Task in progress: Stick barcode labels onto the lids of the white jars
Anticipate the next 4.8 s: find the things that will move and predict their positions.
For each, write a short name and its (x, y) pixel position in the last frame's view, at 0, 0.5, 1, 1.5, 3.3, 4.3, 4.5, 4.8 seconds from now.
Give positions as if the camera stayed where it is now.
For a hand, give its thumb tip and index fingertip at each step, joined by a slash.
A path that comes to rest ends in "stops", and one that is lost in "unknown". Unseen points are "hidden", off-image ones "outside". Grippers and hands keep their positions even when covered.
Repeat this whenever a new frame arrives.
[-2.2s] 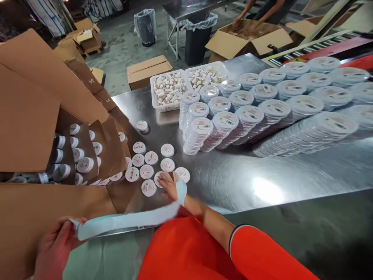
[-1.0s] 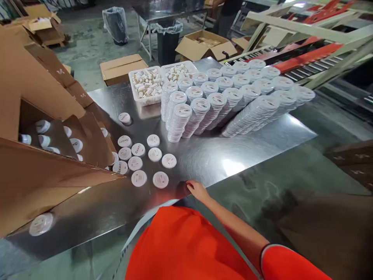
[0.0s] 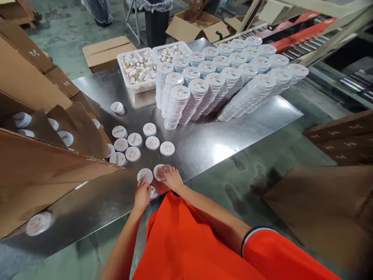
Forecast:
strip of barcode labels: (153, 193) (151, 198) (153, 198) (159, 195) hidden (155, 195) (153, 201) (150, 213)
round white jar: (145, 177) (143, 182) (143, 182) (142, 182) hidden (141, 184) stops
round white jar: (167, 149) (167, 149) (167, 149) (172, 158) (169, 167) stops
round white jar: (152, 143) (152, 143) (152, 143) (152, 143) (182, 163) stops
left hand: (149, 186)/(150, 189) (147, 194)/(148, 199) (149, 193)/(150, 198) (156, 191)/(156, 194) unknown
right hand: (162, 180)/(159, 168) (161, 181)/(156, 171) (171, 159)/(170, 147) (176, 165)/(171, 157) (184, 170)/(181, 156) (175, 157)/(176, 145) (160, 144)/(155, 135) (154, 138)/(145, 130)

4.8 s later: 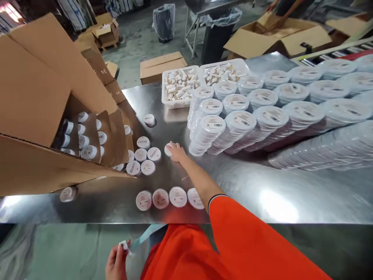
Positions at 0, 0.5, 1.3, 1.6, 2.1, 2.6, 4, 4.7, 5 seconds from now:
strip of barcode labels: (140, 240) (165, 225) (213, 230) (214, 223) (221, 223) (234, 232) (227, 229) (209, 223) (204, 220)
round white jar: (170, 149) (220, 194) (217, 201) stops
small barcode sticker: hidden hidden hidden hidden (222, 220) (230, 204) (220, 206) stops
left hand: (122, 246)/(124, 250) (162, 221)/(160, 227) (197, 218)/(196, 224) (214, 219)/(211, 224) (224, 223)/(220, 227) (224, 224)/(223, 232) (223, 223)/(228, 228) (211, 219)/(209, 222) (207, 218)/(207, 220)
right hand: (173, 159)/(167, 148) (215, 203)/(220, 186) (217, 211)/(221, 194) (219, 224)/(216, 221) (226, 224)/(226, 223) (236, 205)/(235, 209) (224, 200)/(221, 198) (214, 220)/(212, 220) (209, 217)/(208, 218)

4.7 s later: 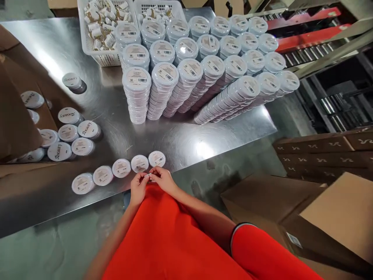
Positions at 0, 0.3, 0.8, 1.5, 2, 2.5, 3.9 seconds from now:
strip of barcode labels: (147, 178) (144, 177) (148, 183) (149, 184) (148, 184) (144, 179) (127, 189)
small barcode sticker: hidden (144, 174) (147, 164) (142, 165) (142, 167) hidden (138, 166)
left hand: (148, 175)/(148, 177) (145, 175)/(147, 176) (142, 177)/(141, 186) (144, 179)/(146, 182) (143, 180)/(147, 180) (138, 173)/(141, 172) (122, 183)/(122, 191)
right hand: (150, 175)/(150, 175) (147, 173)/(147, 174) (149, 164)/(148, 167) (146, 162)/(146, 165) (143, 161)/(148, 160) (140, 173)/(138, 170) (127, 178)/(127, 180)

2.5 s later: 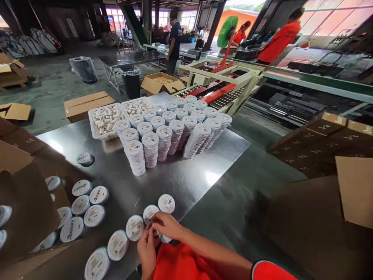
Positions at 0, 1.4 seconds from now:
strip of barcode labels: (160, 235) (145, 255)
left hand: (152, 229)/(155, 228) (138, 248)/(140, 262)
right hand: (153, 228)/(150, 225) (142, 240)/(142, 242)

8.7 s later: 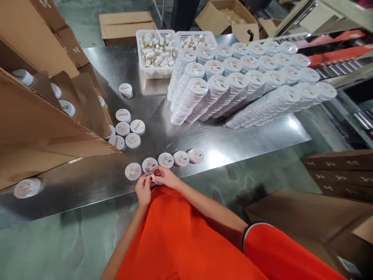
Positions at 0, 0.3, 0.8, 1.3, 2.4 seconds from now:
strip of barcode labels: (152, 179) (149, 181) (147, 184) (137, 189) (139, 188)
small barcode sticker: hidden (150, 178) (144, 178) (139, 174) (135, 172)
left hand: (149, 176)/(152, 179) (151, 178)/(150, 177) (144, 179)/(146, 187) (136, 183)/(137, 191) (137, 185)/(139, 187)
right hand: (153, 175)/(152, 173) (151, 177)/(150, 175) (146, 180)/(148, 181) (142, 173)/(142, 175) (138, 169)/(140, 170)

